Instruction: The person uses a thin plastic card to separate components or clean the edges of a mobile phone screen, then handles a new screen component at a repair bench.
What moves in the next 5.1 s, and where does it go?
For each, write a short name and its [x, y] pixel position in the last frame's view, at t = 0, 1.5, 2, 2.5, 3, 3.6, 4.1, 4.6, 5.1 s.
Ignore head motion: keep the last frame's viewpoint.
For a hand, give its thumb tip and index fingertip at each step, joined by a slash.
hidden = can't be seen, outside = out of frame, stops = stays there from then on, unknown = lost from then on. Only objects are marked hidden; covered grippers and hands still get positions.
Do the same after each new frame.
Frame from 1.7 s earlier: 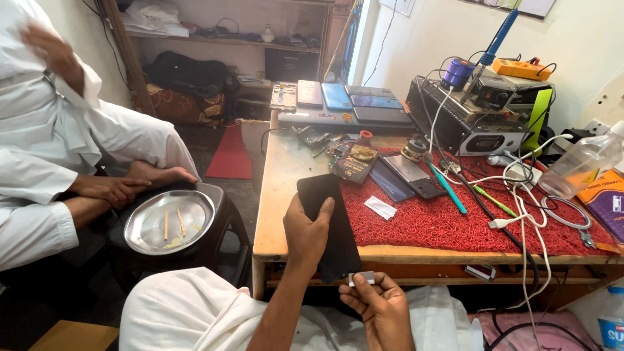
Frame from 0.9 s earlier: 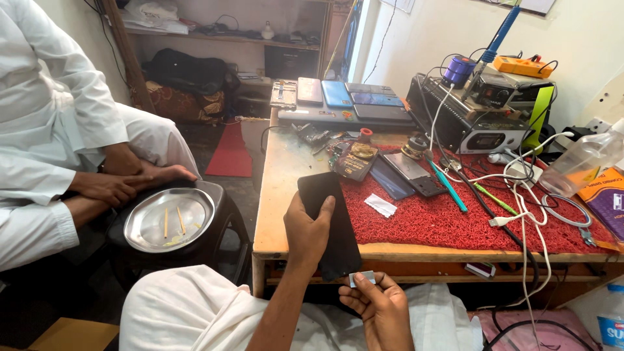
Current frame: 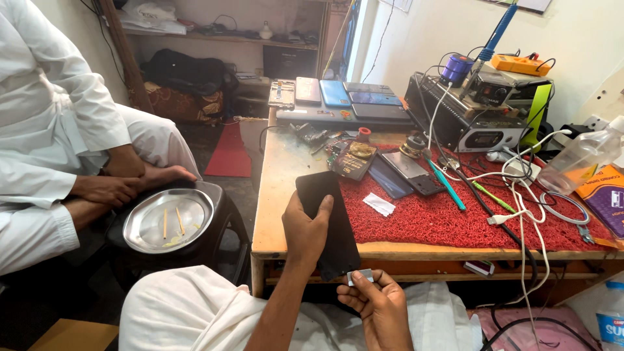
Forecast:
black smartphone: [329, 225] [330, 225] [332, 231] [334, 232] [334, 232] [337, 234] stops
left hand: [329, 196]/[323, 189] [328, 197]/[323, 191] [333, 201]/[328, 194] [337, 202]/[332, 193] [337, 202]/[333, 191] [344, 210]/[341, 192] stops
right hand: [359, 274]/[361, 275] [355, 244]/[356, 239] [356, 181]/[355, 174] [352, 179]/[346, 173] [349, 179]/[338, 176] [333, 185]/[333, 181] [333, 185]/[329, 182] [339, 187]/[328, 180] [337, 183]/[331, 180]

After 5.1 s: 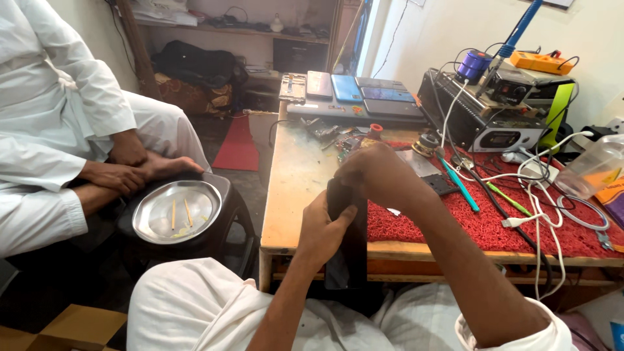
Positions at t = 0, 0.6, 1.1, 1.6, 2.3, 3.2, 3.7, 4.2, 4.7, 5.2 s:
right hand: [348, 180]/[342, 178] [350, 178]/[343, 179] [349, 178]/[341, 178] [351, 177]/[342, 177] [383, 196]/[382, 185] [365, 168]/[344, 178] [363, 166]/[344, 179] [361, 163]/[346, 175] stops

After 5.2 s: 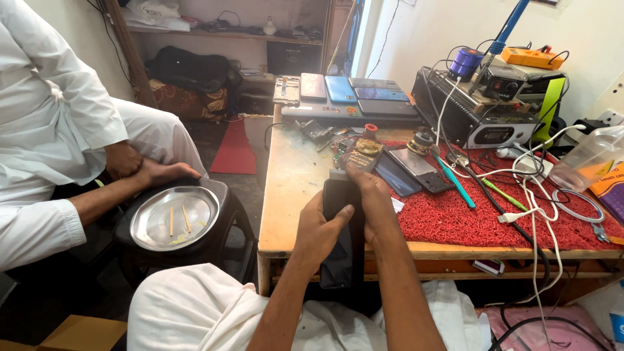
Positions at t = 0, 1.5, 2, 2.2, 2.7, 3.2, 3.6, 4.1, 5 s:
right hand: [352, 165]/[340, 174] [343, 197]/[349, 171] [343, 197]/[349, 171] [343, 197]/[350, 171] [341, 199]/[350, 170] [343, 199]/[353, 172] [343, 196]/[352, 173] [349, 181]/[347, 169] [355, 184]/[354, 177]

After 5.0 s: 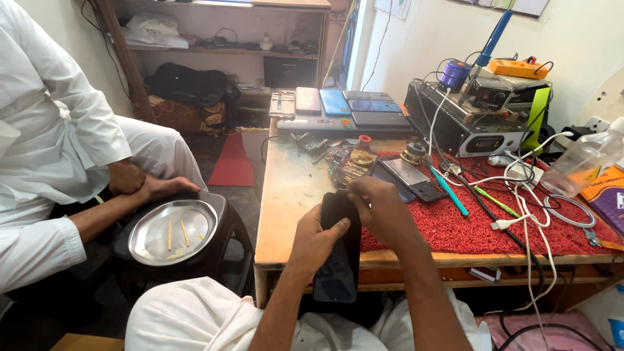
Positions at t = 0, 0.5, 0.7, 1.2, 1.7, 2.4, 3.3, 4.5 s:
small thin silvery card: [345, 191] [349, 192] [352, 192] [362, 194] [366, 194] [367, 192] [369, 193] [365, 200]
right hand: [349, 195]/[348, 188] [352, 196]/[352, 189] [354, 196]/[355, 190] [364, 198]/[365, 191] [369, 199]/[365, 186] [367, 200]/[363, 187] [373, 201]/[367, 187] [366, 204]/[359, 196]

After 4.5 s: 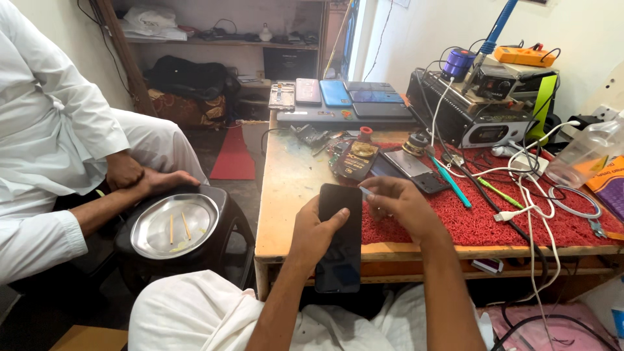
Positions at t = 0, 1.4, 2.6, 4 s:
black smartphone: [339, 238] [333, 226] [322, 219] [317, 217]
small thin silvery card: [367, 193] [371, 237] [369, 239] [347, 271]
left hand: [346, 211]/[347, 199] [328, 195]/[329, 187] [308, 190]/[309, 183] [298, 190]/[299, 182]
right hand: [367, 197]/[361, 189] [373, 233]/[366, 232] [368, 239]/[365, 236] [347, 271]/[346, 269]

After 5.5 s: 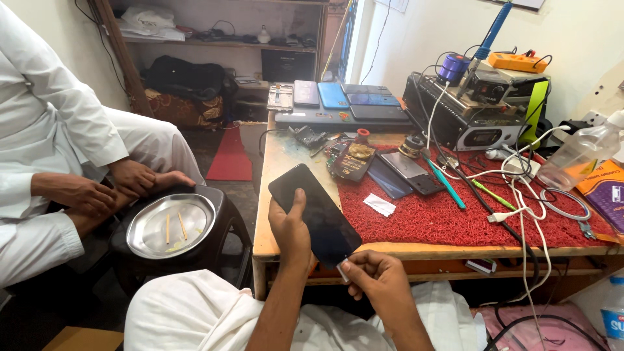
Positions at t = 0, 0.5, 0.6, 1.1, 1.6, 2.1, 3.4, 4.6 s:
black smartphone: [315, 215] [326, 218] [324, 218] [339, 235] [338, 233] [339, 237] [351, 200] [344, 205]
small thin silvery card: [345, 270] [370, 264] [370, 264] [368, 229] [365, 203] [367, 209] hidden hidden
left hand: [298, 188]/[300, 180] [312, 192]/[313, 183] [311, 190]/[312, 182] [342, 209]/[344, 196] [339, 205]/[341, 193] [343, 210]/[344, 197] [332, 201]/[326, 190] [334, 204]/[330, 195]
right hand: [346, 264]/[343, 267] [371, 259]/[369, 259] [371, 258]/[369, 258] [369, 229]/[368, 230] [368, 208]/[363, 205] [367, 216]/[365, 214] [371, 191]/[366, 179] [341, 194]/[342, 192]

